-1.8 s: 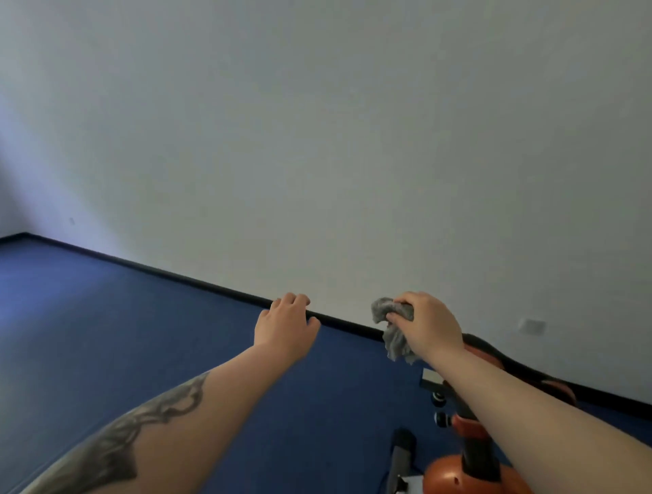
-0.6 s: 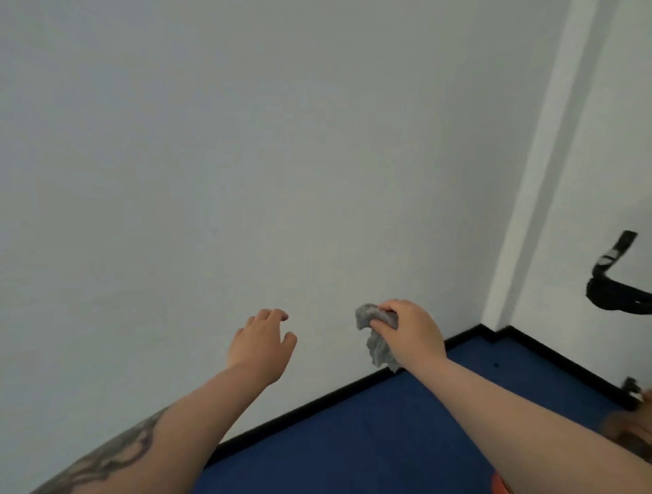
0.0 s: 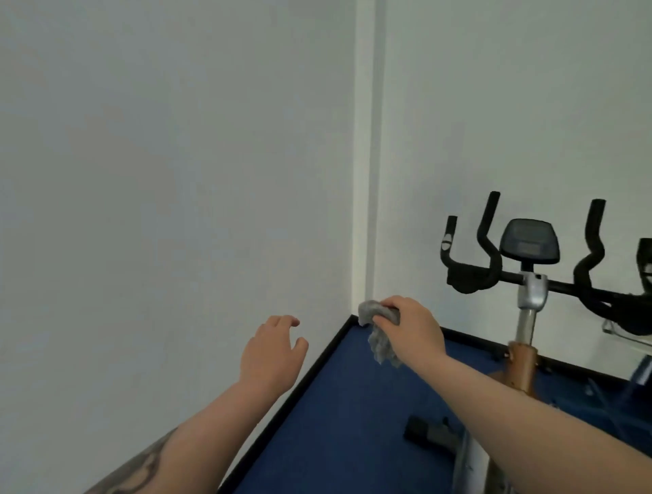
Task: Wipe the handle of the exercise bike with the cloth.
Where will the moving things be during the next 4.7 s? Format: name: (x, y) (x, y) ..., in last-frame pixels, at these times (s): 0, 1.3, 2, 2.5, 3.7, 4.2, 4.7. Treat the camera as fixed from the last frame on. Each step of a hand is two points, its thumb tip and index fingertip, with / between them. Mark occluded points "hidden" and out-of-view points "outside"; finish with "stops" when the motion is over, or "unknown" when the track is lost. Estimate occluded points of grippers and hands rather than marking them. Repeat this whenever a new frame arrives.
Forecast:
gray cloth: (379, 330) (465, 282) (462, 278) (469, 259) (457, 270) (476, 262) (469, 269)
left hand: (299, 332)/(297, 317) (435, 270)/(439, 265) (455, 265)/(463, 263) (456, 265)/(463, 261) (454, 265)/(464, 265) (478, 267)/(485, 271) (471, 265)/(482, 265)
right hand: (378, 312)/(376, 310) (468, 273)/(473, 272) (469, 283)/(464, 274) (474, 266)/(470, 257) (459, 265)/(462, 260) (481, 268)/(480, 259) (472, 268)/(475, 260)

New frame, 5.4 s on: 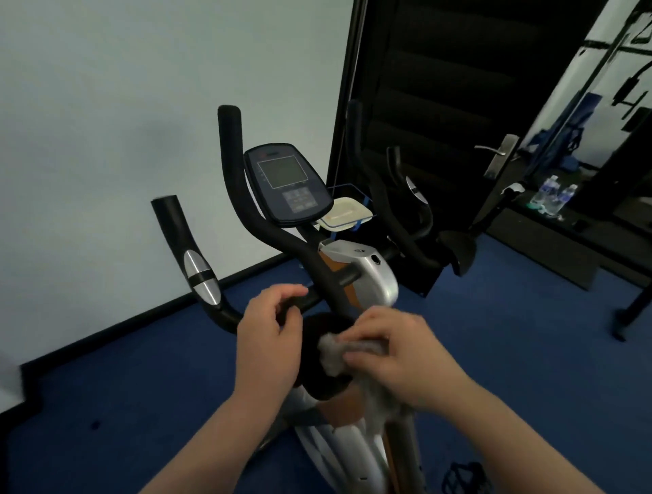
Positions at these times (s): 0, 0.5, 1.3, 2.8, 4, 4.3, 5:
gray cloth: (351, 362) (341, 300) (326, 290) (266, 240) (254, 160) (242, 191) (240, 202)
left hand: (292, 307)/(308, 288) (311, 293)/(303, 280) (298, 293)/(303, 280) (183, 220)/(180, 191) (194, 225)/(183, 192) stops
right hand: (342, 351)/(333, 335) (342, 309)/(336, 291) (325, 289)/(322, 275) (258, 225)/(256, 215) (256, 138)/(249, 123) (247, 179)/(238, 157) (235, 186)/(224, 182)

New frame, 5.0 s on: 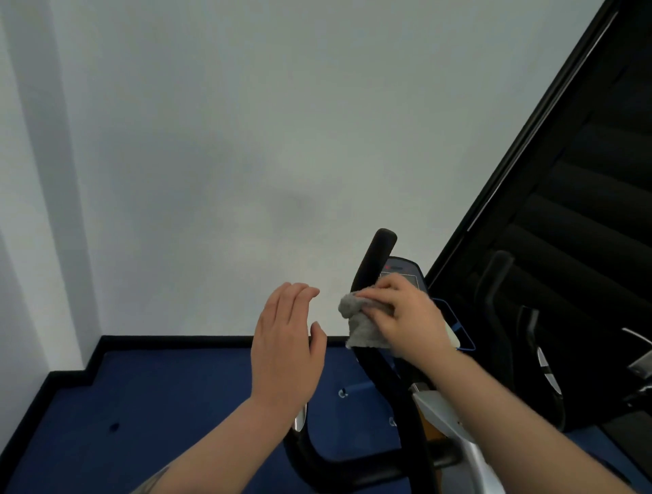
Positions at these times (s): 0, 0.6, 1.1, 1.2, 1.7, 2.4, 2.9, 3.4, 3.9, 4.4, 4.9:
gray cloth: (361, 321) (405, 355) (384, 317) (409, 268) (377, 268) (352, 295) (392, 261) (387, 301) (407, 283) (371, 331) (430, 453)
left hand: (311, 326)/(314, 293) (311, 326)/(314, 293) (312, 327)/(315, 294) (312, 326)/(315, 293) (312, 325)/(316, 291) (310, 326)/(316, 293) (309, 326)/(315, 292) (311, 325)/(316, 292) (309, 327)/(315, 294) (310, 325)/(313, 292) (371, 402)/(380, 375)
right hand: (362, 303)/(353, 295) (392, 335)/(380, 320) (391, 296)/(388, 283) (415, 256)/(412, 247) (388, 248)/(386, 238) (346, 296)/(352, 284) (410, 237)/(400, 228) (389, 279)/(384, 272) (418, 255)/(412, 250) (374, 313)/(367, 308) (427, 429)/(431, 438)

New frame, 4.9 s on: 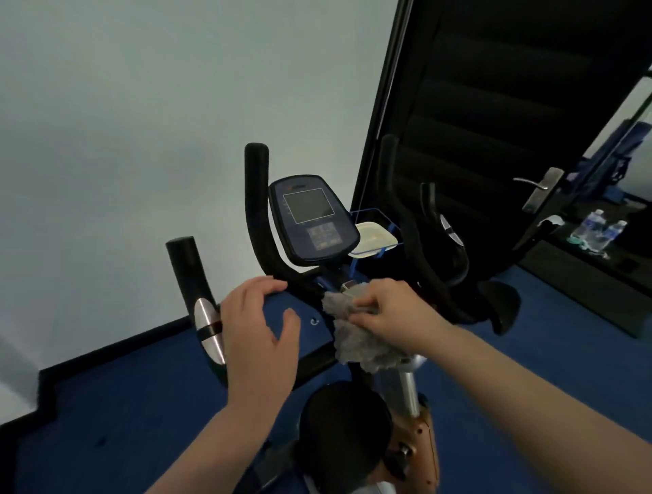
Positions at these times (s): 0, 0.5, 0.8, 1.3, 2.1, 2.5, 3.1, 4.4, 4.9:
gray cloth: (357, 331) (370, 315) (374, 331) (308, 348) (249, 390) (182, 291) (206, 269) (272, 395) (302, 358)
left hand: (288, 311)/(287, 286) (363, 346)/(342, 317) (356, 342)/(337, 323) (262, 358)/(274, 340) (197, 366)/(202, 328) (200, 352)/(179, 312) (232, 363)/(198, 318) (227, 351)/(239, 332) (247, 363)/(255, 337)
right hand: (349, 314)/(356, 320) (376, 310)/(372, 305) (382, 316)/(376, 312) (318, 338)/(300, 332) (250, 390)/(240, 372) (166, 284)/(168, 275) (195, 247)/(178, 239) (274, 397)/(260, 394) (304, 357)/(289, 343)

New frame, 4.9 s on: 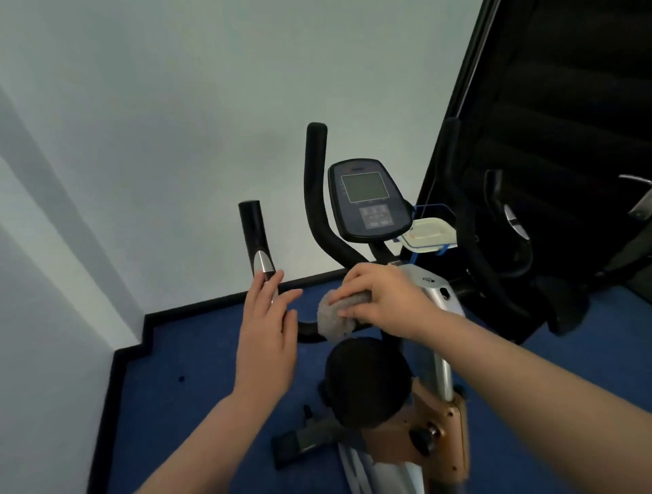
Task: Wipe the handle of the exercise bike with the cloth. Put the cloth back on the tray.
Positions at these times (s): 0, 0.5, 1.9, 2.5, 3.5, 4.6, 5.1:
gray cloth: (336, 313) (273, 368) hidden hidden outside (526, 209) (463, 218)
left hand: (290, 309)/(299, 290) (275, 399)/(280, 348) unknown
right hand: (338, 312)/(326, 298) (282, 376)/(283, 352) unknown

